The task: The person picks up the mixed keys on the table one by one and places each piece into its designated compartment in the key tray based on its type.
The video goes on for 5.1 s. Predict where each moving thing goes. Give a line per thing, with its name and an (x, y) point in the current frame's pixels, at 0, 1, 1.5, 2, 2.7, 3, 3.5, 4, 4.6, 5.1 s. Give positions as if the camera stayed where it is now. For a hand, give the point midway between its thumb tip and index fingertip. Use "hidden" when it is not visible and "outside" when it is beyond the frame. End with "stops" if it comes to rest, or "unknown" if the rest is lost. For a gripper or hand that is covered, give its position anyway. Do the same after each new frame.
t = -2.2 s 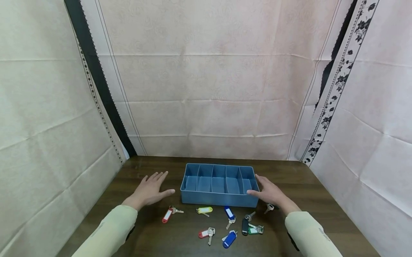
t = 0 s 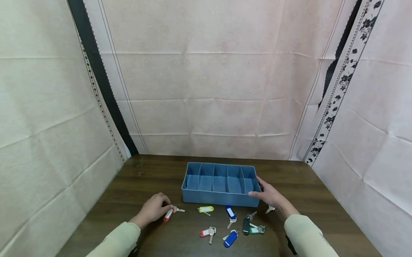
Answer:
key with red tag: (170, 213) (171, 212) (176, 204) (179, 193) (191, 175) (192, 172) (192, 174) (190, 178) (192, 186) (192, 186)
left hand: (170, 207) (172, 204) (174, 196) (177, 185) (190, 168) (191, 166) (190, 169) (190, 168) (187, 166) (187, 166)

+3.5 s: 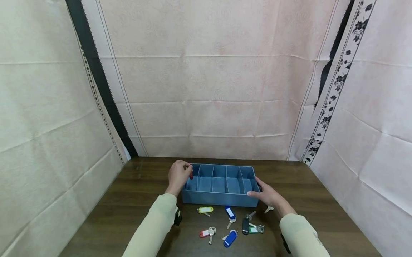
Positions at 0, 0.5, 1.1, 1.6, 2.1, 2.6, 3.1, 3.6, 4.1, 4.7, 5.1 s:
key with red tag: (191, 175) (190, 179) (191, 187) stops
left hand: (190, 170) (190, 169) (187, 167) (186, 168) (184, 170) (188, 172) (193, 178) (202, 192) (208, 208) (213, 224) (214, 229)

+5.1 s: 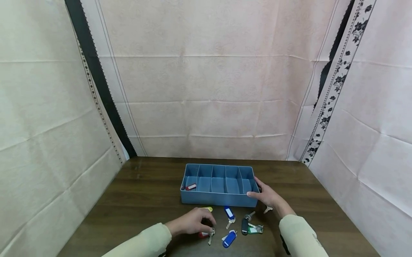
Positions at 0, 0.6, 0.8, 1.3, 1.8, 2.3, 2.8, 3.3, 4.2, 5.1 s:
key with red tag: (206, 235) (206, 236) (206, 236) (208, 235) (213, 225) (207, 205) (200, 186) (194, 178) (191, 170) (192, 185)
left hand: (213, 229) (214, 231) (213, 231) (214, 229) (212, 215) (205, 198) (198, 181) (192, 170) (189, 162) (186, 162)

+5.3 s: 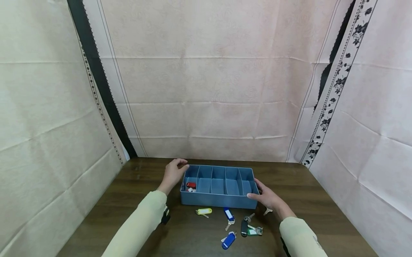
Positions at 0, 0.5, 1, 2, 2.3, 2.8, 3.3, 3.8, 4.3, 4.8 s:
left hand: (186, 164) (187, 168) (186, 174) (188, 196) (192, 204) (194, 210) (195, 212) (196, 213) (198, 212) (198, 208)

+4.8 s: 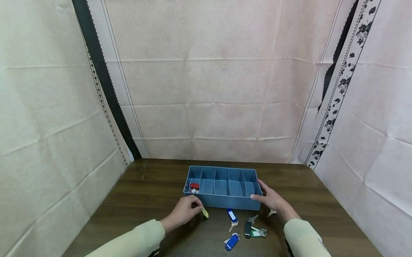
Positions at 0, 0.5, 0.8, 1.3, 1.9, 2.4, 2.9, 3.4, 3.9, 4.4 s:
key with yellow tag: (205, 213) (203, 209) (204, 202) (205, 190) (206, 177) (207, 174) (208, 186) stops
left hand: (201, 209) (202, 201) (202, 195) (202, 183) (204, 170) (205, 167) (205, 165) (199, 168) (195, 175) (191, 181)

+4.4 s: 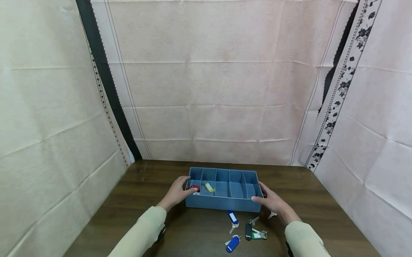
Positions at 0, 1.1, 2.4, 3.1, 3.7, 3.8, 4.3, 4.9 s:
key with blue tag: (233, 243) (233, 243) (233, 243) (233, 243) (233, 243) (233, 243) (232, 245) (231, 225)
right hand: (253, 189) (254, 189) (246, 222) (238, 235) (237, 237) (237, 237) (235, 234) (232, 218)

